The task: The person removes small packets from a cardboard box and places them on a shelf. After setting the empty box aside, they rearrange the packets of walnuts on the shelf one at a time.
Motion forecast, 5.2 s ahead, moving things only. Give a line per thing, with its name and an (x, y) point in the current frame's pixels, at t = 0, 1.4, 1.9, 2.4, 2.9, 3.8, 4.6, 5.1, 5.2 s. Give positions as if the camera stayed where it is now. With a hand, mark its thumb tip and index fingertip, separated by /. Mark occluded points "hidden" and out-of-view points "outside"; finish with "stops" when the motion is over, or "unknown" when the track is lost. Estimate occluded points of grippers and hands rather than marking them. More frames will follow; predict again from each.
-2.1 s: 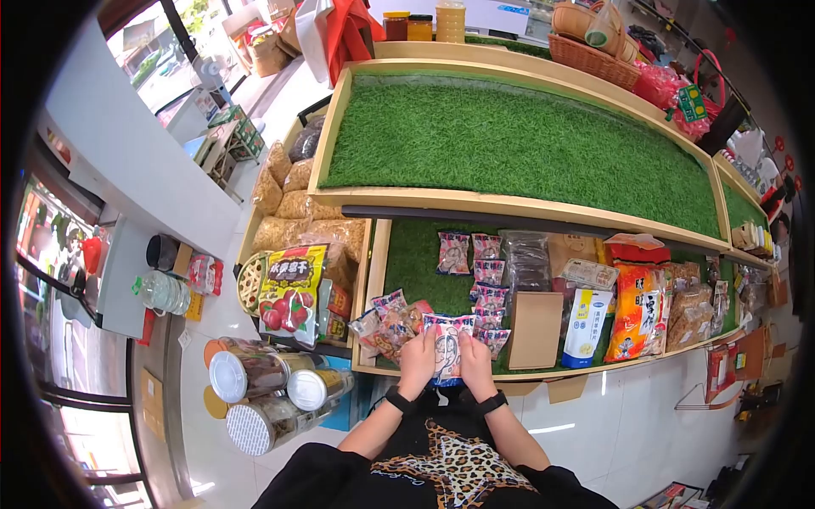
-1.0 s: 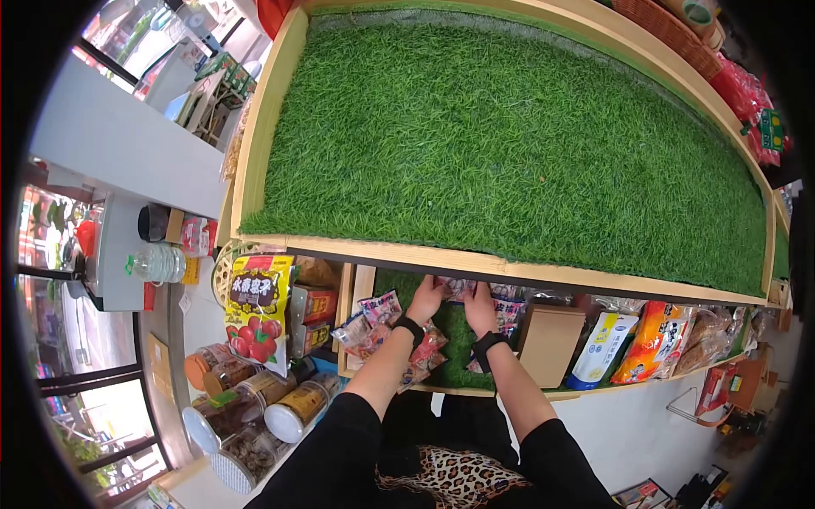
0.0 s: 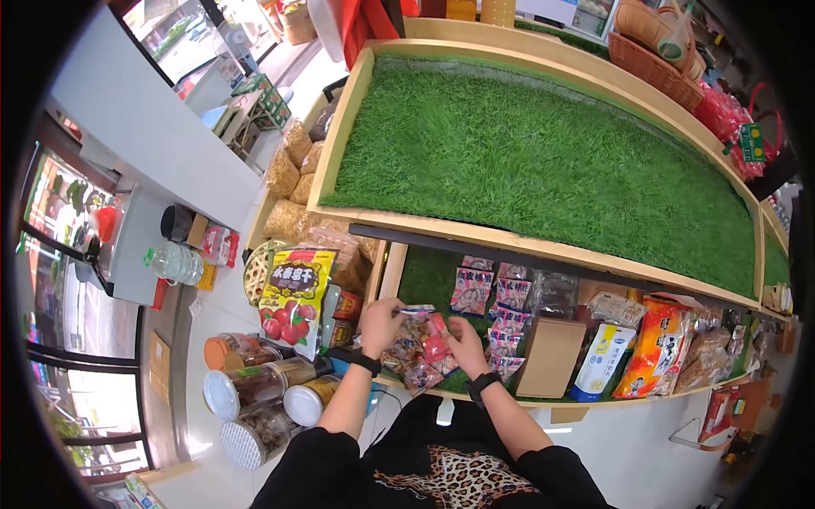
pink and blue walnut packet: (414, 310) (464, 398) (466, 402) (460, 385) (460, 360) (467, 313) stops
red-topped nut packet: (433, 338) (429, 336) (429, 336) (429, 336) (429, 336) (429, 336) (418, 347) (446, 372) (448, 388)
left hand: (404, 315)/(402, 309) (461, 421)/(455, 400) (460, 420)/(460, 410) (456, 401)/(455, 395) (451, 362)/(452, 360) (437, 316)/(438, 306) (405, 355)/(410, 351) (429, 388)/(429, 371) (434, 399)/(434, 379)
right hand: (446, 334)/(450, 323) (472, 414)/(467, 402) (475, 403)/(469, 399) (460, 411)/(459, 410) (464, 371)/(472, 364) (470, 330)/(483, 313) (417, 371)/(415, 360) (463, 373)/(478, 353) (471, 379)/(490, 355)

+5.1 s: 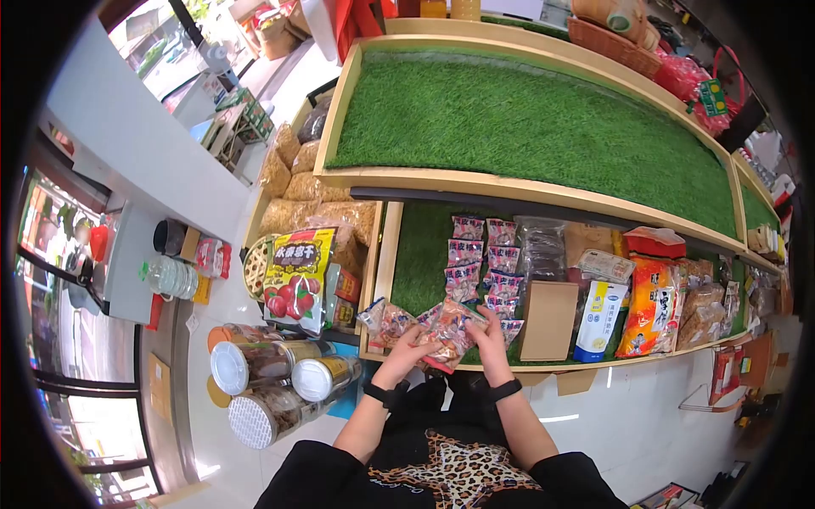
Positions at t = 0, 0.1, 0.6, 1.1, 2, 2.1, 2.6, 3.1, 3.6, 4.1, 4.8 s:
red-topped nut packet: (450, 331) (454, 345) (455, 355) (443, 365) (455, 335) (453, 332) (430, 267) (422, 245) (428, 237) stops
pink and blue walnut packet: (429, 317) (429, 317) (429, 317) (429, 317) (429, 317) (429, 317) (429, 317) (429, 317) (435, 324) (451, 322) (462, 340)
left hand: (435, 342)/(433, 329) (442, 351)/(440, 335) (442, 330)/(446, 324) (443, 328)/(439, 332) (447, 336)/(448, 324) (447, 339)/(446, 321) (423, 266)/(415, 264) (417, 244)/(411, 238) (423, 348)/(420, 337) (428, 360)/(423, 348) (463, 355)/(463, 348)
right hand: (466, 324)/(478, 307) (476, 327)/(490, 304) (476, 342)/(473, 347) (457, 355)/(457, 340) (476, 322)/(472, 319) (475, 320)/(473, 314) (436, 294)/(443, 278) (424, 260)/(428, 249) (448, 332)/(453, 327) (453, 329)/(461, 328) (475, 324)/(470, 336)

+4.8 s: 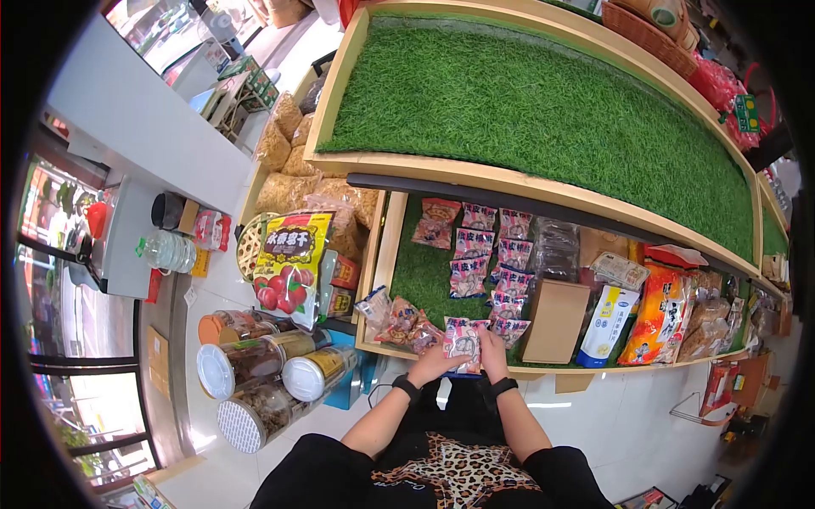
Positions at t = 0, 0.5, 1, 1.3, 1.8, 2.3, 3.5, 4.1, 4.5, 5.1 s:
pink and blue walnut packet: (465, 344) (467, 325) (467, 297) stops
pink and blue walnut packet: (374, 307) (374, 307) (374, 307) (374, 307) (374, 305) (378, 297) (456, 365) (467, 364) (470, 351) (460, 383)
left hand: (465, 358)/(464, 349) (464, 332)/(460, 324) (456, 307)/(452, 293) (418, 317)/(402, 301) (371, 311)/(361, 308) (372, 295)/(357, 282) (455, 388)/(443, 351) (457, 393)/(449, 361) (454, 374)/(457, 358) (429, 346)/(445, 354)
right hand: (480, 326)/(473, 338) (475, 315)/(476, 308) (468, 310)/(480, 289) (468, 318)/(480, 304) (456, 345)/(453, 340) (464, 356)/(459, 352) (455, 377)/(453, 354) (471, 365)/(464, 352) (484, 362)/(480, 340) (496, 372)/(475, 377)

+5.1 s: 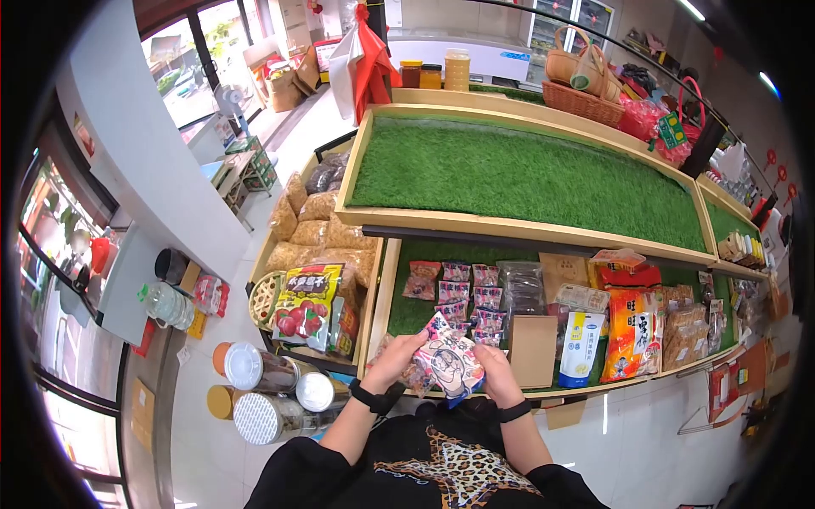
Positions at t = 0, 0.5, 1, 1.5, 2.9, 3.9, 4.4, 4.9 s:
red-topped nut packet: (420, 370) (420, 370) (420, 370) (420, 370) (420, 370) (415, 373) (416, 371) (439, 353)
left hand: (423, 332)/(436, 343) (434, 345)/(436, 358) (437, 353)/(437, 353) (451, 378)/(445, 365) (437, 357)/(432, 348) (411, 375)/(412, 380) (405, 375)/(407, 375) (432, 351)/(431, 346)
right hand: (475, 346)/(461, 355) (459, 364)/(450, 358) (463, 373)/(456, 362) (452, 372)/(452, 362) (454, 364)/(466, 348) (453, 365)/(470, 348) (453, 357)/(468, 344) (446, 346)/(443, 339)

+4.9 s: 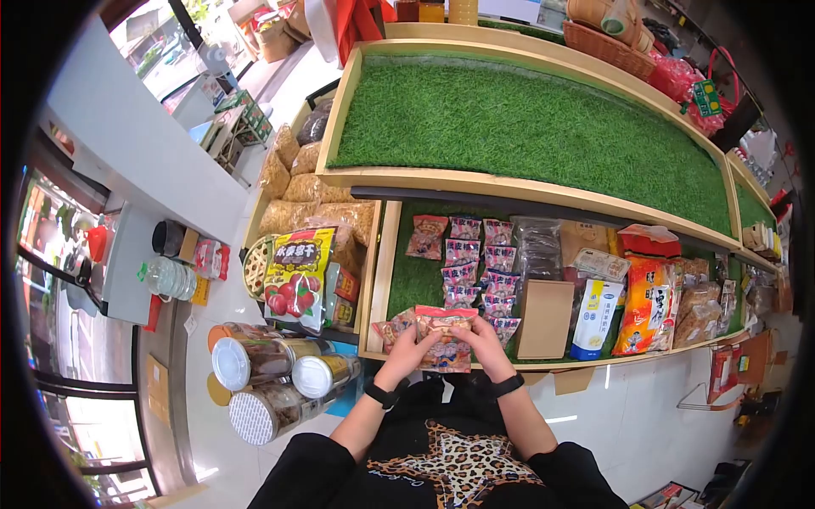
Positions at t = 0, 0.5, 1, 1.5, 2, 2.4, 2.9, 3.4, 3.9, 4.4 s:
red-topped nut packet: (444, 338) (442, 356) (444, 358) (430, 316) (420, 261) (423, 252) stops
red-topped nut packet: (393, 330) (393, 330) (393, 330) (393, 330) (393, 330) (393, 330) (393, 330) (397, 335) (410, 316) (417, 321)
left hand: (437, 333)/(436, 325) (440, 344)/(443, 337) (437, 346)/(438, 335) (423, 323)/(412, 313) (410, 274)/(400, 266) (414, 271)/(402, 259) (395, 283)/(389, 273) (393, 345)/(392, 343) (387, 319)/(392, 321) (405, 309)/(411, 306)
right hand: (453, 329)/(450, 319) (465, 327)/(453, 333) (474, 324)/(463, 333) (447, 332)/(449, 317) (427, 281)/(429, 270) (419, 266)/(434, 257) (419, 295)/(419, 290) (410, 331)/(414, 327) (427, 315)/(421, 310) (436, 327)/(430, 322)

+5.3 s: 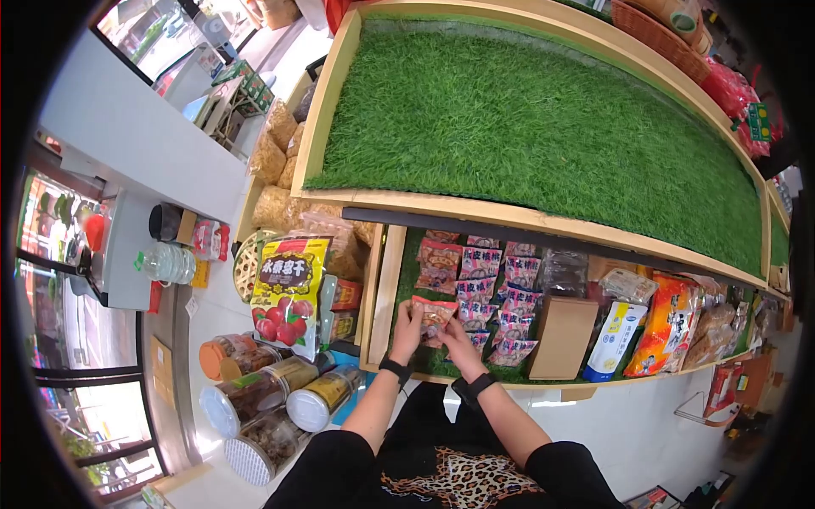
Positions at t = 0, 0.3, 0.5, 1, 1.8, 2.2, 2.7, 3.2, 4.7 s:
red-topped nut packet: (433, 318) (434, 297) stops
left hand: (418, 306)/(415, 304) (419, 287)/(417, 286) (419, 287)/(415, 285) (409, 323)/(404, 313) (423, 389)/(424, 374) (436, 429)/(436, 416) (409, 479)/(409, 469) (335, 482)/(335, 473) (398, 436)/(397, 425)
right hand: (438, 332)/(437, 316) (438, 309)/(440, 292) (439, 309)/(441, 294) (526, 343)/(514, 335) (586, 414)/(588, 401) (608, 436)/(599, 439) (584, 452)/(577, 443) (505, 452)/(495, 443) (562, 364)/(557, 364)

